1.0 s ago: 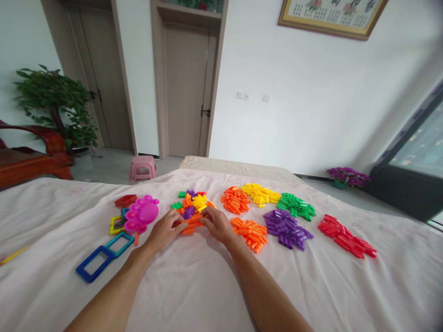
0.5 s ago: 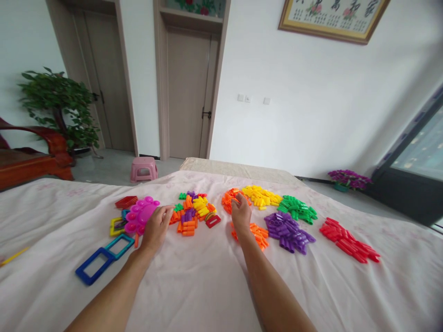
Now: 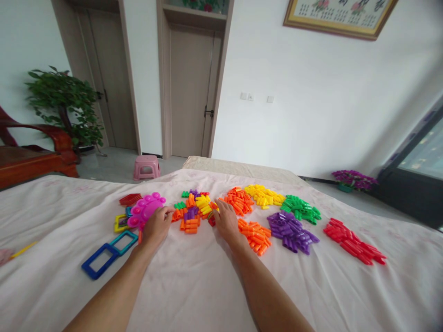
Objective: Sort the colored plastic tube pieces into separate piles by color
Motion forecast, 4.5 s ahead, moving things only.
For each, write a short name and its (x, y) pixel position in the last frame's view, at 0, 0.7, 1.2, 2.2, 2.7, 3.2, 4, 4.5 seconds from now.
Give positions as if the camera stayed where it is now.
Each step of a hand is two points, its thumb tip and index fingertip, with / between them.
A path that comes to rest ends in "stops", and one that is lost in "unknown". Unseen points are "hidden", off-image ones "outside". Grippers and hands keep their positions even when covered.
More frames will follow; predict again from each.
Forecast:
yellow tube piece: hidden hidden (214, 208) (208, 211) (251, 190) hidden hidden hidden
yellow tube piece: hidden hidden hidden hidden (201, 207) (201, 207) (224, 196) (256, 189)
right hand: (216, 210)/(214, 200) (220, 205)/(220, 200) (229, 205)/(228, 195) (211, 214)/(209, 208) (255, 190)/(255, 188) (252, 196)/(247, 192) (228, 200)/(226, 199) (254, 195)/(250, 188)

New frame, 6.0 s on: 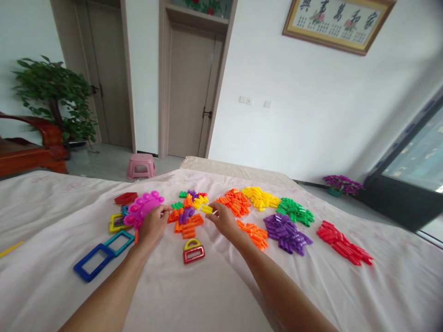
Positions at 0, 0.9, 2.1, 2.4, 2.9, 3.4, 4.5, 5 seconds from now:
orange tube piece: hidden hidden (174, 216) (174, 216) (174, 216) (174, 216) hidden (181, 226)
left hand: (167, 212)/(171, 210) (167, 212)/(171, 211) (167, 213)/(171, 211) (168, 212)/(171, 211) (167, 212)/(171, 210) (167, 212)/(171, 211) (181, 223)/(185, 213) (191, 232)/(189, 210)
right hand: (208, 216)/(208, 209) (223, 203)/(217, 199) unknown

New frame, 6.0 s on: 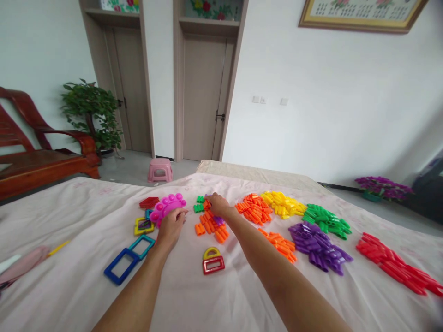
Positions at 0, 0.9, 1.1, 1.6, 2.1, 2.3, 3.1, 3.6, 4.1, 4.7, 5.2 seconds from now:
orange tube piece: (207, 204) (273, 235) hidden hidden hidden hidden hidden hidden hidden hidden hidden
orange tube piece: (200, 230) (200, 230) (200, 230) (198, 231) (243, 229) (262, 234) hidden hidden hidden hidden hidden
orange tube piece: (221, 235) (221, 235) (221, 235) (221, 235) (221, 235) (221, 235) (222, 233) (252, 206) hidden hidden hidden
orange tube piece: (218, 227) (218, 227) (218, 227) (218, 227) (218, 227) (218, 227) (218, 227) (218, 227) (219, 225) (250, 206) hidden
right hand: (211, 206)/(205, 199) (286, 237)/(271, 221) (280, 229)/(266, 218) (198, 235)/(193, 229) (245, 237)/(237, 222) (270, 242)/(260, 227) (224, 237)/(226, 229) (257, 214)/(251, 206) (218, 230)/(220, 222) (247, 214)/(247, 203) (229, 225)/(220, 217)

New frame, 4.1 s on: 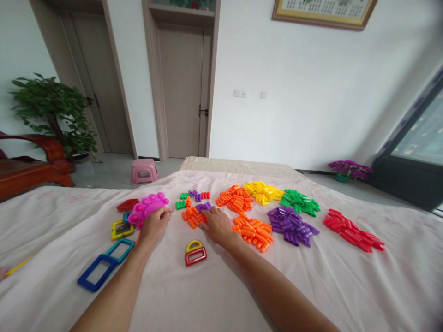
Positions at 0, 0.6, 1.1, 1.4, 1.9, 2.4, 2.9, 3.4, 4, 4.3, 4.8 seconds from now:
orange tube piece: (201, 219) (230, 197) hidden hidden hidden hidden hidden hidden hidden hidden hidden
purple tube piece: (207, 207) (207, 207) (207, 206) (214, 207) (276, 205) hidden hidden hidden hidden hidden hidden
purple tube piece: (201, 207) (201, 207) (201, 207) (201, 207) (201, 207) (201, 207) (198, 208) (231, 205) hidden hidden hidden
right hand: (201, 223)/(203, 215) (228, 204)/(228, 194) (211, 217)/(202, 210) (214, 213)/(209, 209) (278, 208)/(277, 203) (249, 207)/(243, 203) (198, 213)/(196, 208) (232, 209)/(226, 204) (290, 209)/(288, 202) (237, 211)/(231, 206) (191, 226)/(195, 221)

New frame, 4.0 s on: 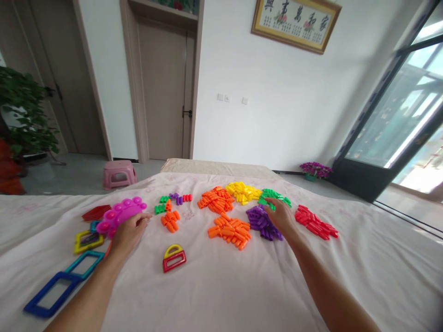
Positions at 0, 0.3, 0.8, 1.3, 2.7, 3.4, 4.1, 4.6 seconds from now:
orange tube piece: (172, 226) (172, 226) (173, 225) (219, 190) hidden hidden hidden hidden
orange tube piece: (175, 216) (175, 216) (175, 216) (175, 216) (206, 194) hidden hidden hidden
orange tube piece: (165, 219) (165, 219) (165, 219) (165, 219) (165, 219) (171, 215) (206, 195) hidden
right hand: (266, 207)/(264, 200) (218, 211)/(212, 207) (172, 230)/(176, 224) (219, 195)/(219, 189) (206, 197)/(204, 190) (178, 216)/(172, 211) (208, 198)/(204, 191) (175, 214)/(163, 206)

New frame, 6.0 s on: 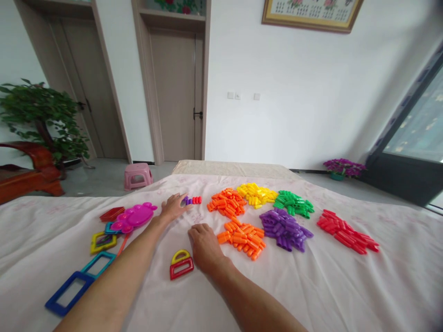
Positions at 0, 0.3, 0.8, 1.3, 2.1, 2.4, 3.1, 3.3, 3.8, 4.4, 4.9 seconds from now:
red tube piece: (197, 200) (201, 201) (198, 217) (194, 218) (311, 208) (312, 212) (314, 224) stops
purple tube piece: (189, 201) (189, 208) (189, 220) (188, 221) (188, 221) (188, 221) (188, 223) (199, 219) (285, 216) hidden hidden
purple tube piece: (186, 198) (186, 201) (188, 207) (189, 212) (189, 212) (189, 212) (189, 212) (189, 212) (189, 212) (187, 213) (239, 205)
green tube piece: (179, 199) (182, 198) (181, 205) (180, 212) stops
left hand: (192, 205)/(188, 195) (203, 205)/(203, 198) (195, 222)/(199, 214) (161, 236)/(165, 229) (160, 230)/(165, 227) stops
right hand: (195, 243)/(188, 239) (194, 245)/(189, 240) (200, 238)/(192, 233) (202, 223)/(198, 210) (311, 211)/(312, 210) (293, 206)/(290, 201) (189, 226)/(188, 220) (201, 221)/(202, 218) (281, 206)/(280, 206) (190, 217)/(185, 209) (239, 210)/(235, 199)

